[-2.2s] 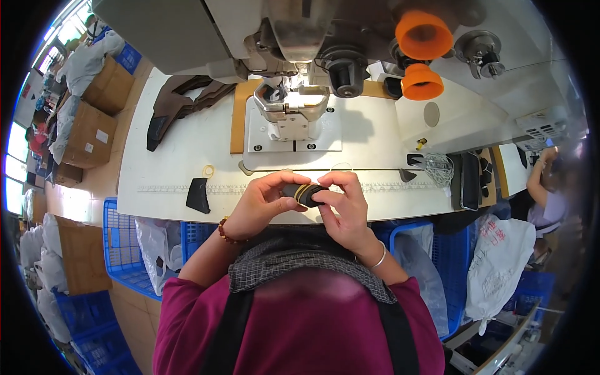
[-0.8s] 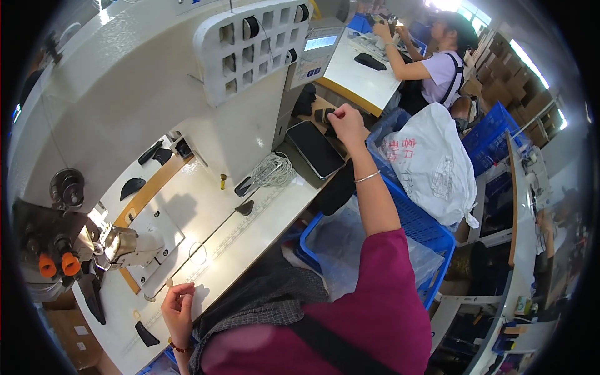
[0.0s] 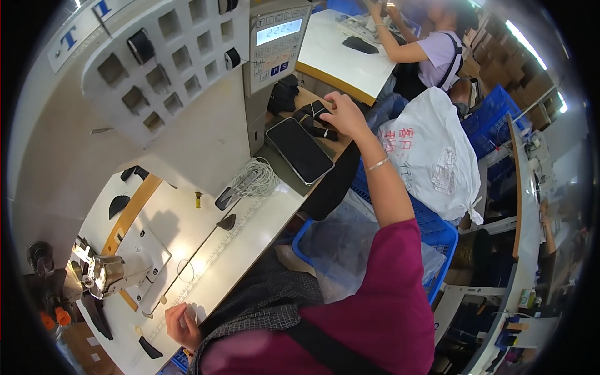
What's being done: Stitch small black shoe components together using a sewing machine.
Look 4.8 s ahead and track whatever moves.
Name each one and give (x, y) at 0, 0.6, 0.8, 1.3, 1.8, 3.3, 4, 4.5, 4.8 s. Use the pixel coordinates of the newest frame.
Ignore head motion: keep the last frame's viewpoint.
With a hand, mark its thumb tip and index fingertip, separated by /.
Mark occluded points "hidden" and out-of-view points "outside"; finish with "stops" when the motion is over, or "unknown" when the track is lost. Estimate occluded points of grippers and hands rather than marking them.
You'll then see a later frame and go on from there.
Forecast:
small bundle of black shoe pieces: (324, 133) (322, 157) (258, 213) (198, 268) (198, 285) (160, 309) (162, 303) (195, 302) (198, 298)
pale rubber band: (326, 133) (320, 157) (265, 211) (205, 272) (200, 293) (183, 315) hidden hidden hidden
left hand: (183, 311)/(183, 306) (190, 306)/(187, 299) (218, 284)/(209, 269) (195, 268)/(199, 261) (192, 282)/(197, 278) (153, 313)/(152, 306) (158, 308)/(157, 300) (191, 307)/(191, 303) (195, 304)/(196, 300)
right hand: (322, 118)/(326, 102) (314, 167)/(319, 151) (265, 224)/(260, 205) (210, 275)/(204, 261) (213, 286)/(204, 285) (181, 302)/(182, 300) (170, 300)/(167, 297) (212, 263)/(212, 254) (328, 108)/(333, 103)

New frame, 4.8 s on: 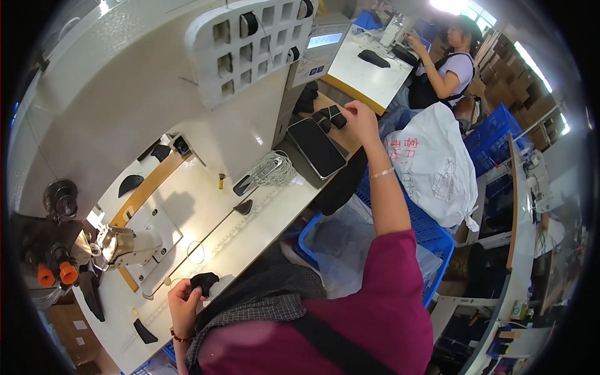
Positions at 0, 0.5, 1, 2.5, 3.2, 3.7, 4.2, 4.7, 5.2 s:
thick banded bundle of black pieces: (337, 116) (341, 114) (187, 260) (162, 269) (168, 271) (166, 274) (162, 286) (160, 289) (159, 291)
small bundle of black shoe pieces: (203, 282) (201, 281) (209, 279) (173, 277) (177, 279) (176, 281) (180, 294) (190, 297) (189, 295)
left hand: (199, 289)/(202, 284) (201, 286)/(204, 282) (203, 289)/(201, 277) (174, 286)/(176, 275) (179, 286)/(184, 278) (178, 288)/(183, 279) (182, 300)/(176, 288) (185, 304)/(178, 294) (183, 302)/(179, 294)
right hand: (341, 113)/(346, 108) (335, 116)/(335, 111) (195, 254)/(196, 242) (177, 276)/(178, 273) (180, 274)/(185, 272) (179, 273)/(180, 271) (180, 282)/(168, 274) (182, 289)/(177, 285) (186, 292)/(177, 290)

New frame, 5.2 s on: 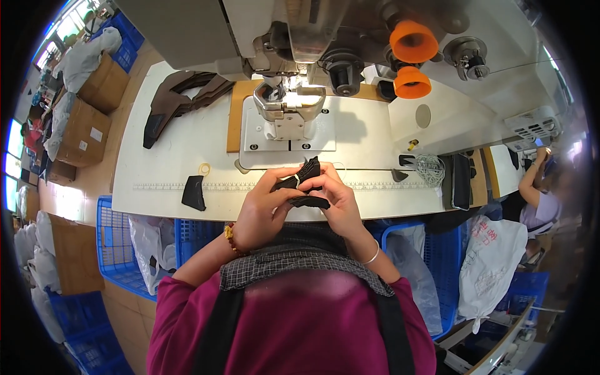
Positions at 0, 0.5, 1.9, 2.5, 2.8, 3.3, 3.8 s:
thick banded bundle of black pieces: (300, 176) (301, 177) (343, 176) (477, 179) stops
small bundle of black shoe pieces: (308, 202) (309, 200) (300, 199) (267, 178) (255, 165) (257, 177) (282, 186)
left hand: (291, 202)/(303, 193) (293, 202)/(302, 194) (291, 200)/(300, 192) (262, 183)/(271, 177) (252, 171)/(258, 162) (253, 181)/(259, 174) (274, 188)/(283, 181)
right hand: (307, 197)/(301, 188) (311, 195)/(306, 187) (354, 183)/(360, 170) (478, 177)/(480, 176) (469, 170)/(473, 166) (294, 178)/(298, 173) (294, 183)/(295, 179)

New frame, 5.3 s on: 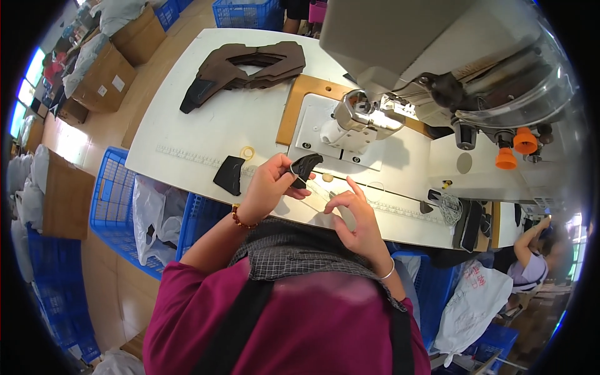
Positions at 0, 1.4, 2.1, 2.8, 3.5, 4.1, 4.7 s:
small bundle of black shoe pieces: (304, 169) (320, 185) (328, 188) (355, 209) (473, 231) hidden hidden
pale rubber band: (313, 187) (321, 195) (337, 190) (346, 202) (471, 227) hidden hidden
left hand: (295, 171)/(297, 171) (309, 187)/(315, 180) (317, 188)/(321, 181) (340, 201)/(346, 199) (326, 200)/(328, 198) (233, 141)/(230, 133) (233, 178)/(223, 168)
right hand: (336, 216)/(331, 208) (356, 199)/(352, 173) (370, 205)/(363, 174) (361, 221)/(373, 206) (474, 234)/(476, 236) (480, 224)/(484, 221) (330, 202)/(332, 192)

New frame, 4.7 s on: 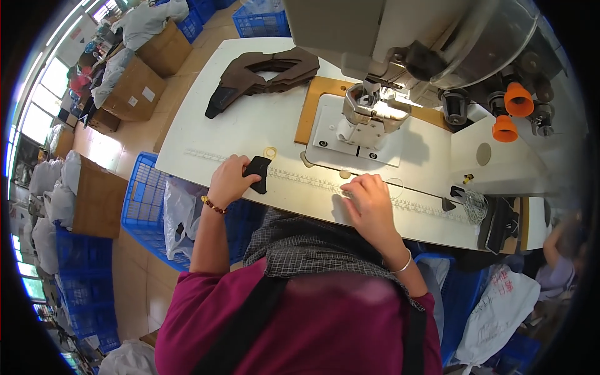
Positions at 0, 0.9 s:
flat stack of black shoe pieces: (258, 173) (296, 187)
left hand: (256, 177)/(247, 167) (292, 187)/(299, 184)
right hand: (348, 199)/(349, 189) (313, 185)/(314, 186)

